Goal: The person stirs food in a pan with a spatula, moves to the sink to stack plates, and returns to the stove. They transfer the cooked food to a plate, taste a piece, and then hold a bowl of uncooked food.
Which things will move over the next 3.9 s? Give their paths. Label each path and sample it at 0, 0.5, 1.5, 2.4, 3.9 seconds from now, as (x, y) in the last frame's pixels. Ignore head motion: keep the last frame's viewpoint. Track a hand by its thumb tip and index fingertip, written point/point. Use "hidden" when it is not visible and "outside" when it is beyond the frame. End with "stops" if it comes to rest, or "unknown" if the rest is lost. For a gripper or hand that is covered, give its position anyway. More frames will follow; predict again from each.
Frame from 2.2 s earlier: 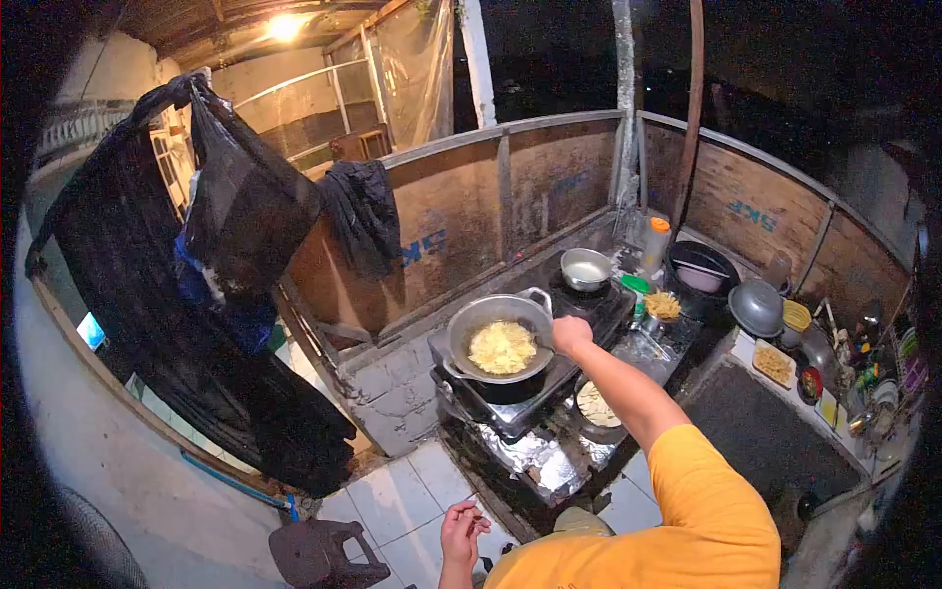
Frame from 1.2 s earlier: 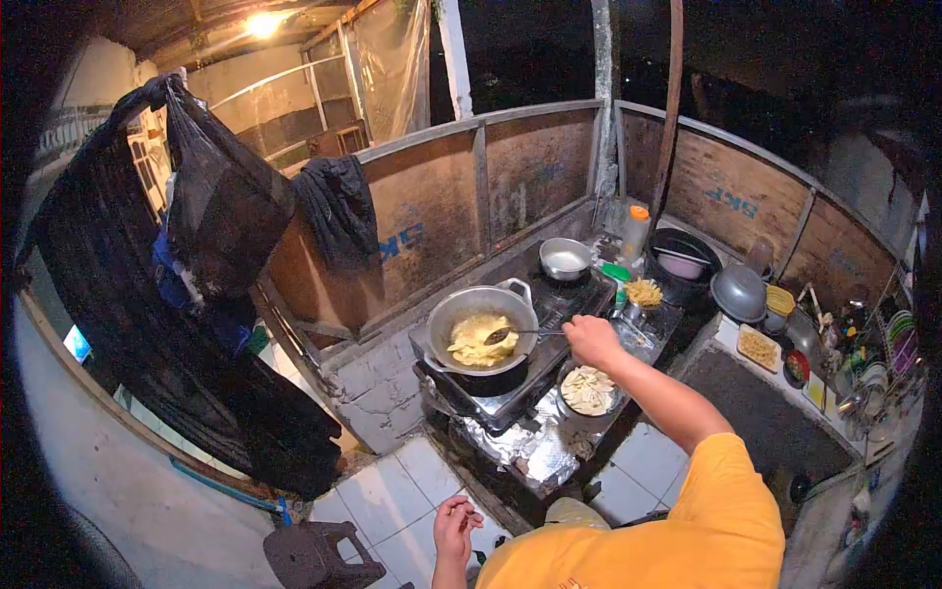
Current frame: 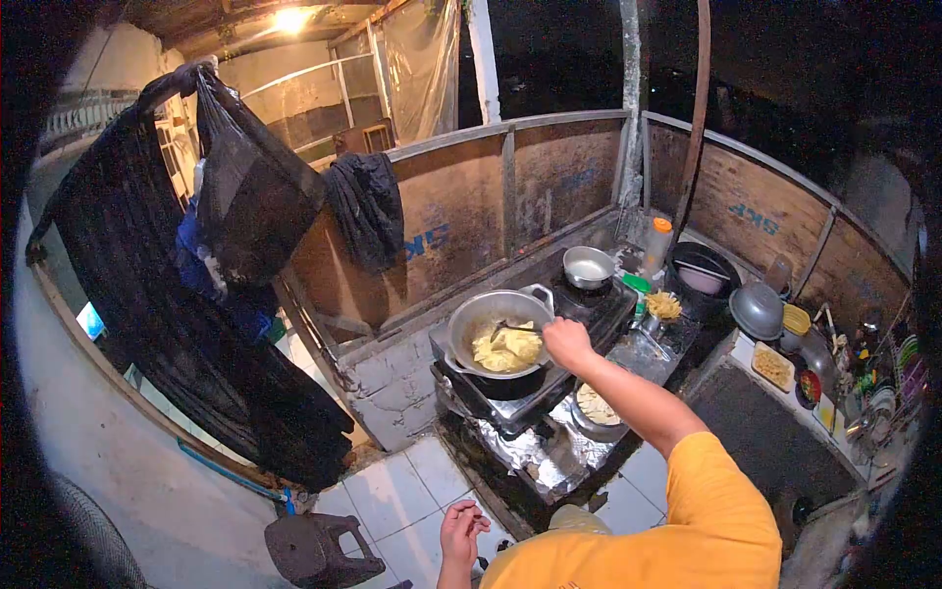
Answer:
metal spatula: (518, 328) (513, 335) (505, 324) (507, 320) (495, 330)
right hand: (553, 336)/(554, 335) (541, 351)/(543, 349) (532, 336)/(533, 336) (531, 333)/(533, 335) (526, 345)/(527, 347)

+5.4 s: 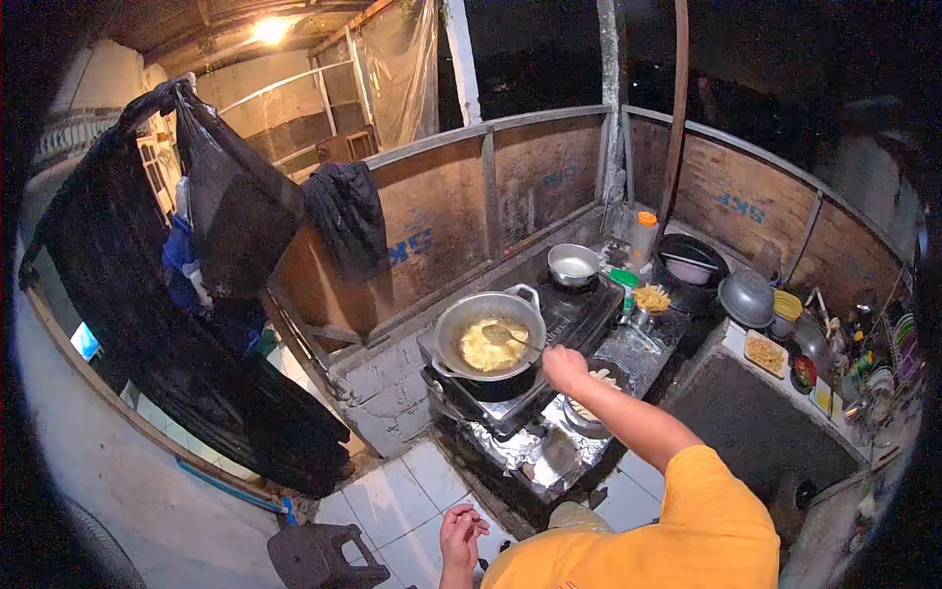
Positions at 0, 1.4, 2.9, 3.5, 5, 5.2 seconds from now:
metal spatula: (518, 342) (517, 335) (535, 333) hidden hidden hidden
left hand: (466, 515)/(469, 508) (463, 518)/(465, 511) (467, 523)/(470, 516) (517, 502)/(517, 496) (763, 414)/(760, 421) (783, 397)/(782, 397)
right hand: (552, 364)/(553, 363) (546, 359)/(549, 359) (549, 352)/(551, 349) (598, 489)/(599, 487) (789, 475)/(790, 482) (792, 467)/(795, 467)

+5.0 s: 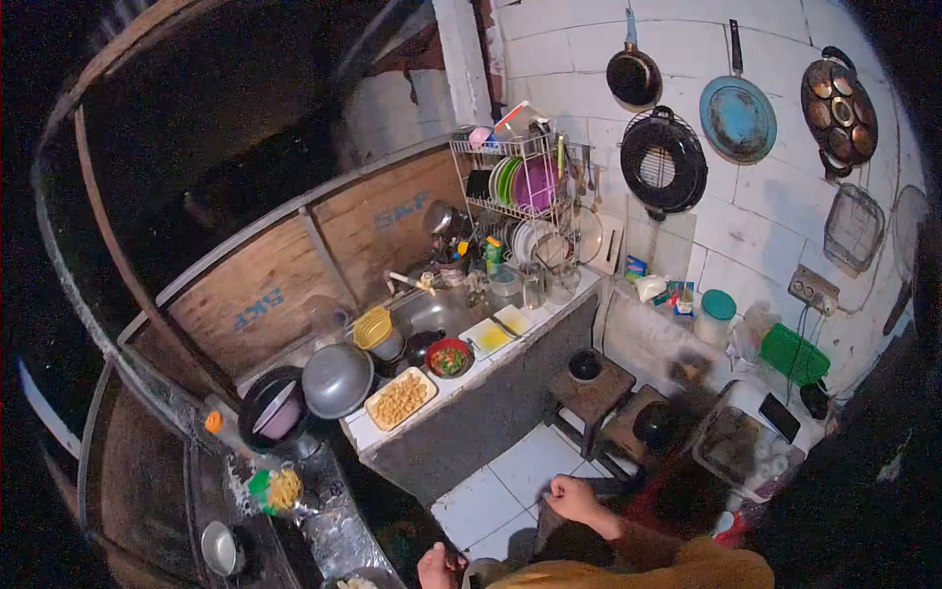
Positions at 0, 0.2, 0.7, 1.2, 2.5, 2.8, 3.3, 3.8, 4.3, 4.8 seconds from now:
left hand: (438, 546)/(444, 557) (434, 500)/(434, 500) (389, 422)/(393, 419) (367, 400)/(372, 399) (487, 291)/(486, 290) (471, 303)/(468, 300) (443, 322)/(441, 319) (437, 319)/(434, 315) (440, 320)/(436, 316) (433, 330)/(430, 327)
right hand: (546, 495)/(556, 496) (538, 477)/(542, 472) (458, 420)/(461, 419) (446, 394)/(452, 390) (527, 241)/(525, 241) (512, 249)/(510, 249) (530, 152)/(526, 142) (519, 124)/(506, 114) (522, 125)/(513, 116) (523, 134)/(508, 120)

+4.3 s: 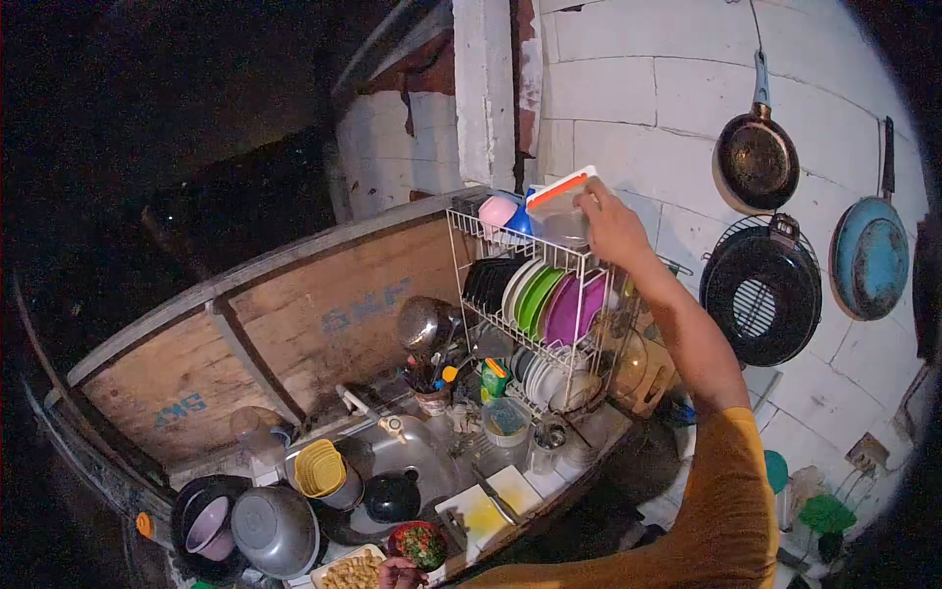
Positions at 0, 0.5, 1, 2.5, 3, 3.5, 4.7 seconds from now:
left hand: (412, 571)/(405, 562) (401, 578)/(396, 568) outside outside outside outside outside
right hand: (595, 223)/(582, 203) (606, 255)/(582, 217) (480, 519)/(470, 498) outside outside outside outside

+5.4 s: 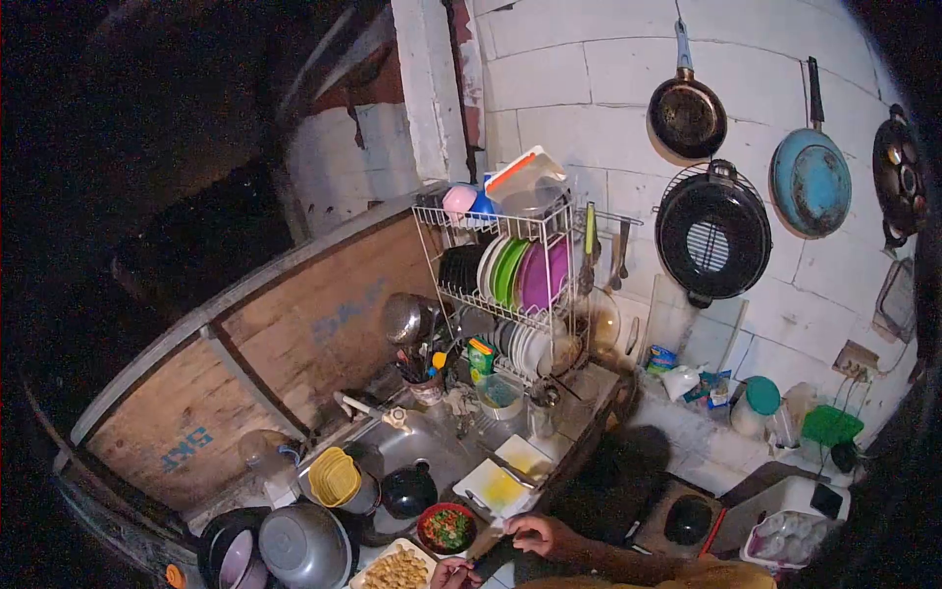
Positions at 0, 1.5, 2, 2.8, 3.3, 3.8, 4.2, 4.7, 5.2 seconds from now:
purple plastic plate: (543, 272) (543, 272) (536, 274) (427, 486) (384, 535) (392, 513) (405, 527) (385, 509) (409, 540)
white plate: (490, 267) (490, 267) (490, 267) (493, 253) (492, 261) (463, 294) (393, 467) (408, 535) (431, 564)
left hand: (460, 569)/(466, 565) (529, 285)/(519, 282) (527, 292)/(519, 287) (409, 536)/(405, 528) (379, 588)/(378, 578) (388, 555)/(374, 543) (381, 537)/(387, 524) (371, 562)/(388, 543) (392, 585)/(407, 573)
right hand: (512, 538)/(514, 540) (618, 400)/(615, 398) (611, 399)/(606, 399) (470, 282)/(469, 274) (474, 264)/(477, 262) (486, 275)/(473, 271) (442, 458)/(422, 451) (462, 516)/(416, 520) (452, 550)/(439, 512)

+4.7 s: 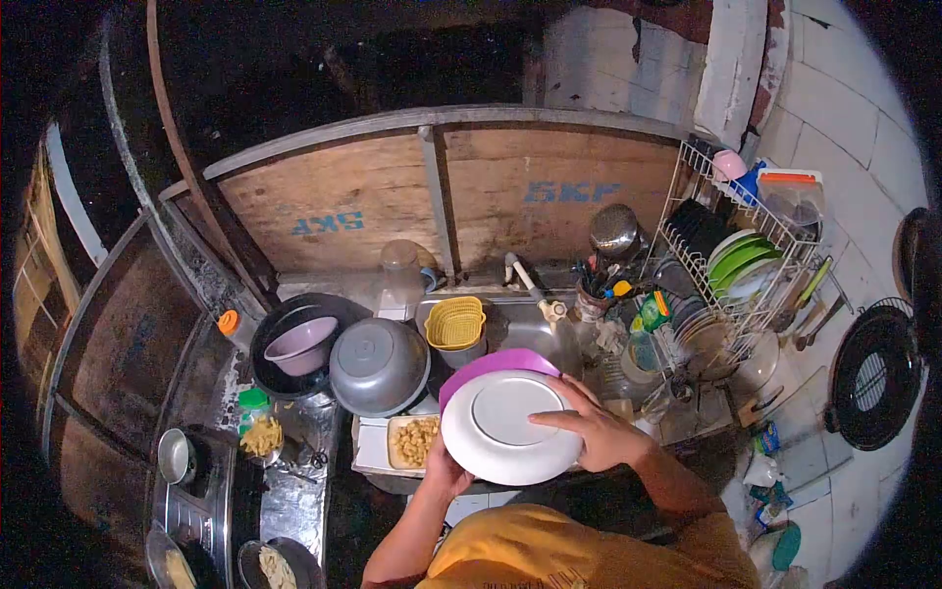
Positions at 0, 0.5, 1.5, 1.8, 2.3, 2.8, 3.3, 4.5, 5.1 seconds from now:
purple plastic plate: (497, 386) (490, 425) (488, 441) (490, 441) (495, 433) (495, 441) (496, 451) (408, 471) (465, 447)
white plate: (511, 427) (492, 461) (493, 445) (493, 443) (496, 439) (496, 446) (497, 452) (472, 456) (734, 332)
left hand: (447, 425)/(475, 417) (443, 456)/(462, 453) (457, 466)/(445, 434) (453, 461)/(447, 433) (463, 466)/(455, 421) (464, 476)/(449, 422) (466, 466)/(462, 437) (394, 481)/(383, 461) (422, 461)/(428, 447)
right hand: (572, 445)/(537, 421) (525, 464)/(541, 422) (531, 457)/(532, 427) (528, 453)/(529, 426) (535, 458)/(533, 425) (537, 465)/(535, 427) (536, 457)/(526, 437) (500, 447)/(513, 426) (717, 345)/(742, 342)

